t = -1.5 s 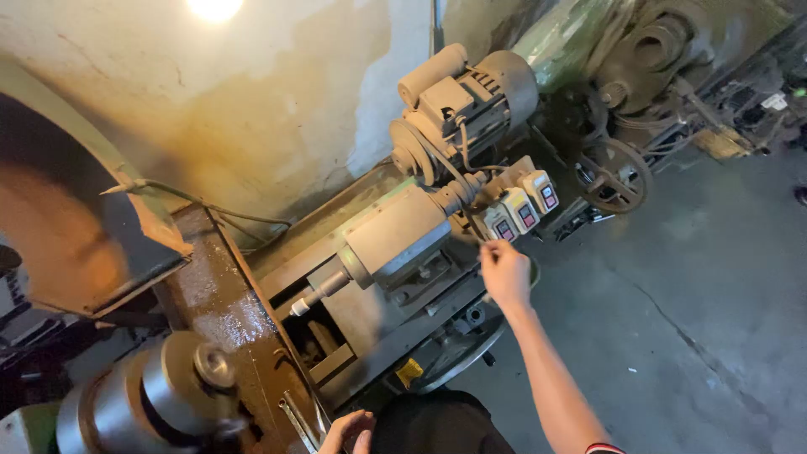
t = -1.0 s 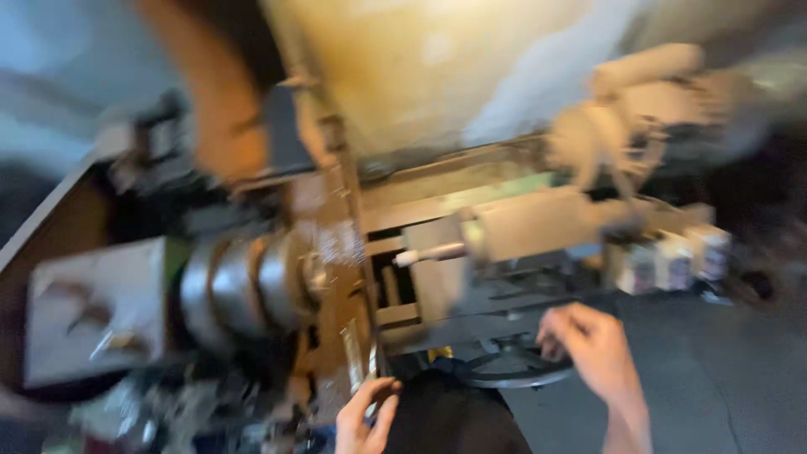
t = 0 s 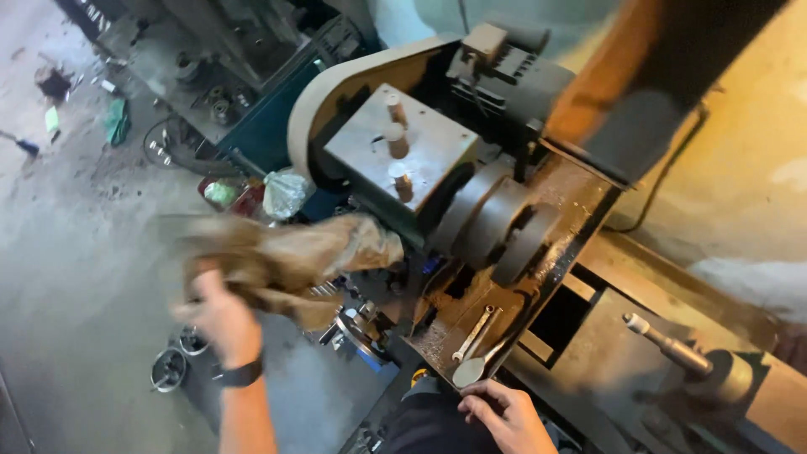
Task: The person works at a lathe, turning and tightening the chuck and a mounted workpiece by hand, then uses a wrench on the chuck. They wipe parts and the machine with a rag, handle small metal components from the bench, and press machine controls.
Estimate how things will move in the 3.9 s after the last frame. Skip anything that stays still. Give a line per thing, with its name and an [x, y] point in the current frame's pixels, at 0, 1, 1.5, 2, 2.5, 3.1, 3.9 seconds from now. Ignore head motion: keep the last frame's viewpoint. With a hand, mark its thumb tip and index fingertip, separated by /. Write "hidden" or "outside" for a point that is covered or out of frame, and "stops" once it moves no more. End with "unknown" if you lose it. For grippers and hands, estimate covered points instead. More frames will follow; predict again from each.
brown cloth rag: [284, 259] [439, 373] outside [581, 310] [588, 301] [533, 301] [598, 342]
round steel lathe chuck: [498, 227] [498, 227] [498, 227] [498, 227] [485, 190] [564, 170] [564, 170]
left hand: [208, 273]/[197, 278] [366, 355]/[394, 360] [586, 429]/[607, 385] [552, 323]/[561, 291] [490, 134]/[471, 131] [424, 330]/[426, 311] [580, 334]/[577, 269]
right hand: [470, 401]/[462, 398] [520, 390]/[515, 369] outside [581, 298]/[623, 259] [539, 249]/[565, 204] [530, 243]/[534, 226] [594, 348]/[598, 322]

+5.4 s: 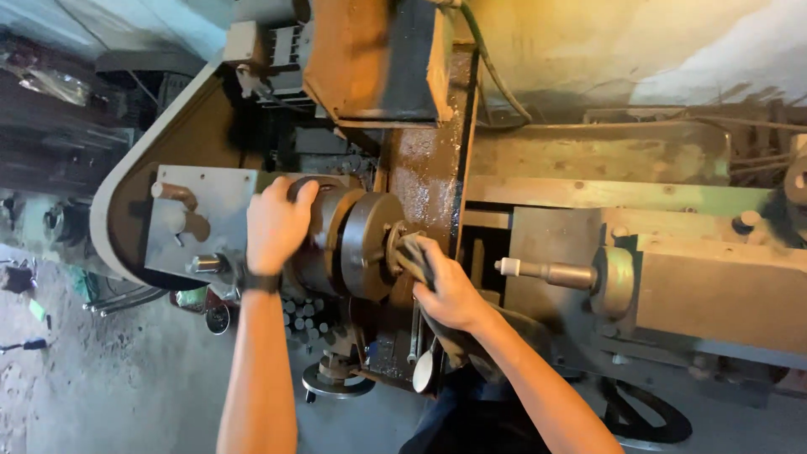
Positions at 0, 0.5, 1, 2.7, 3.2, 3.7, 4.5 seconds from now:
brown cloth rag: [451, 315] [440, 294] [444, 307] [378, 365] [315, 392] [253, 420] [292, 420]
shiny steel cylindrical pin: [204, 264] [204, 264] [204, 264] [204, 264] [208, 271] [191, 352] hidden
left hand: [311, 184]/[295, 184] [355, 342]/[350, 323] [291, 213]/[285, 195] [453, 383]/[457, 358] unknown
right hand: [419, 282]/[415, 238] [423, 276]/[415, 235] [432, 274]/[417, 245] [414, 358]/[407, 332] [250, 258]/[269, 224] [257, 320]/[266, 308] [361, 414]/[346, 399]

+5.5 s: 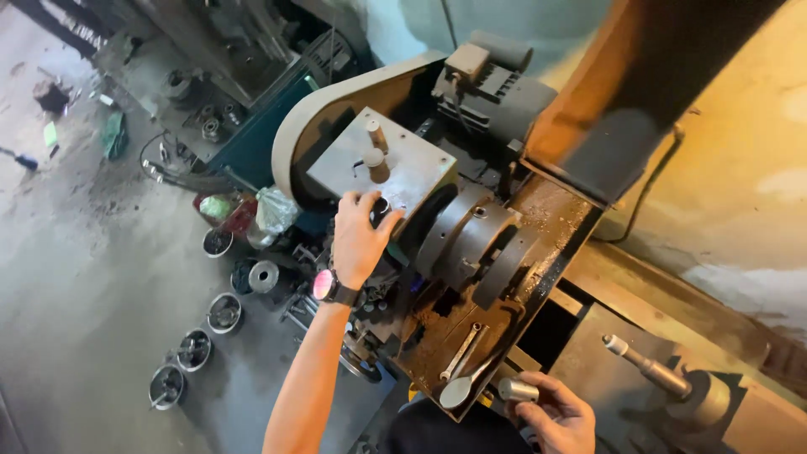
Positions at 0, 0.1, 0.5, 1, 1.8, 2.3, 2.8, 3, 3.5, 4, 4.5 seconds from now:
round steel lathe chuck: [477, 246] [477, 246] [477, 246] [477, 246] [463, 244] [465, 243] [462, 241] [467, 246] [470, 249] [449, 239] [450, 238]
shiny steel cylindrical pin: [518, 390] [526, 387] [517, 351] [504, 355] [501, 288] [503, 282] [500, 279] [507, 285] [506, 290] [502, 279] [502, 279]
small needle bearing ring: [380, 208] [384, 215] [488, 328] [525, 352] [510, 280] [511, 275] hidden hidden hidden hidden hidden
left hand: [393, 212]/[375, 195] [396, 218]/[385, 203] [481, 344]/[491, 315] [510, 362]/[525, 329] [434, 218]/[445, 201] [434, 215]/[446, 199] [434, 216]/[444, 199] [438, 221]/[452, 201] [443, 225]/[455, 202] [432, 222]/[438, 192] [435, 218]/[438, 186]
right hand: [525, 405]/[526, 376] [528, 404]/[532, 373] [530, 366]/[532, 343] [515, 368]/[516, 345] [512, 296]/[525, 278] [512, 291]/[523, 270] [508, 287]/[520, 267] [516, 293]/[529, 270] [515, 299]/[528, 275] [553, 218]/[505, 215] [551, 215]/[498, 215]

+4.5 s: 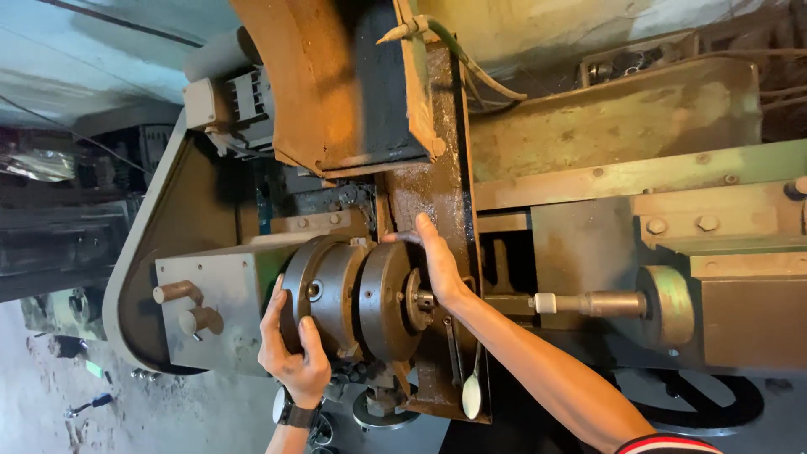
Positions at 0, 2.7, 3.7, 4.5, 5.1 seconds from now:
round steel lathe chuck: [349, 300] [315, 337] [316, 368] stops
metal spoon: [472, 390] hidden [419, 384] [430, 349] [430, 352]
left hand: [300, 318]/[279, 290] [344, 316]/[327, 291] [448, 287]/[458, 276] [451, 282]/[462, 265] [466, 276]/[467, 259]
right hand: [425, 215]/[385, 241] [505, 397]/[512, 401] [417, 402]/[399, 379] [425, 367]/[419, 350] [423, 365]/[418, 344]

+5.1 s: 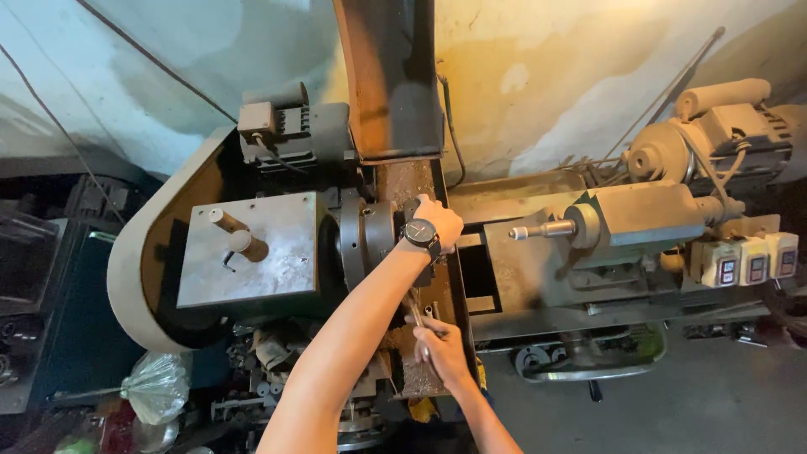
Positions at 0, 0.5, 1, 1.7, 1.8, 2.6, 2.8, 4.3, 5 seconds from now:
shiny steel cylindrical pin: hidden hidden hidden [336, 260] [288, 273] [245, 284] stops
metal spoon: [419, 325] [413, 333] [436, 371] [466, 365] [467, 365] [452, 372] stops
strip of emery cloth: hidden hidden hidden hidden hidden hidden hidden [683, 290] [545, 405]
left hand: [445, 244]/[443, 233] [458, 253]/[446, 234] [465, 240]/[450, 231] [346, 264]/[331, 253] [299, 268]/[283, 258] [451, 400]/[450, 383] [506, 410]/[506, 389] [545, 401]/[541, 385] [548, 408]/[557, 430]
right hand: [418, 331]/[408, 319] [411, 332]/[400, 324] [466, 395]/[447, 402] [473, 360]/[475, 342] [471, 358]/[473, 341] [516, 349]/[519, 340] [624, 332]/[653, 319] [689, 308]/[685, 302] [585, 367]/[565, 363]

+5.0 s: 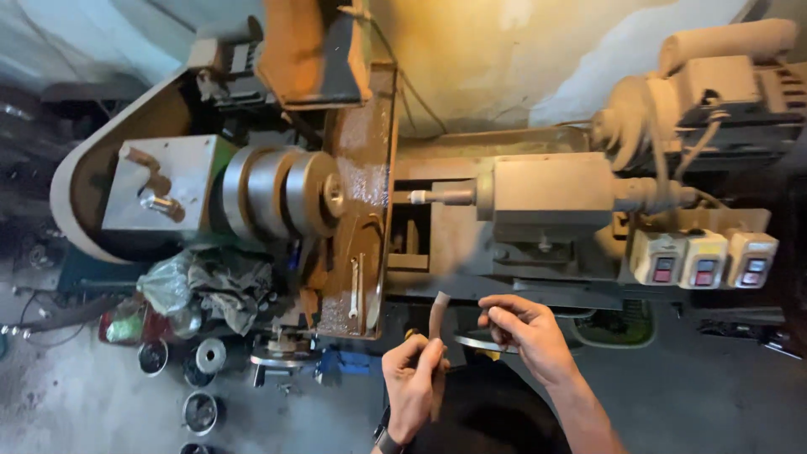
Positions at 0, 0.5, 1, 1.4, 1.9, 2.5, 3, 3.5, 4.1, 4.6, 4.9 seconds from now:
strip of emery cloth: [436, 340] [417, 341] [411, 268] [397, 216] [383, 197] [370, 195] [394, 218] stops
left hand: [438, 344]/[441, 363] [411, 356]/[413, 375] [246, 271]/[251, 254] [188, 198]/[138, 188] [191, 185]/[141, 179] [184, 183]/[133, 177] [188, 182]/[145, 174] [194, 175]/[150, 164] [199, 169]/[158, 158] [200, 162]/[158, 150] [200, 162]/[159, 150]
right hand: [496, 312]/[482, 306] [414, 325]/[407, 325] [401, 242]/[392, 247] [393, 206]/[387, 209] [379, 196]/[373, 192] [374, 209]/[364, 194] [375, 211]/[349, 198] stops

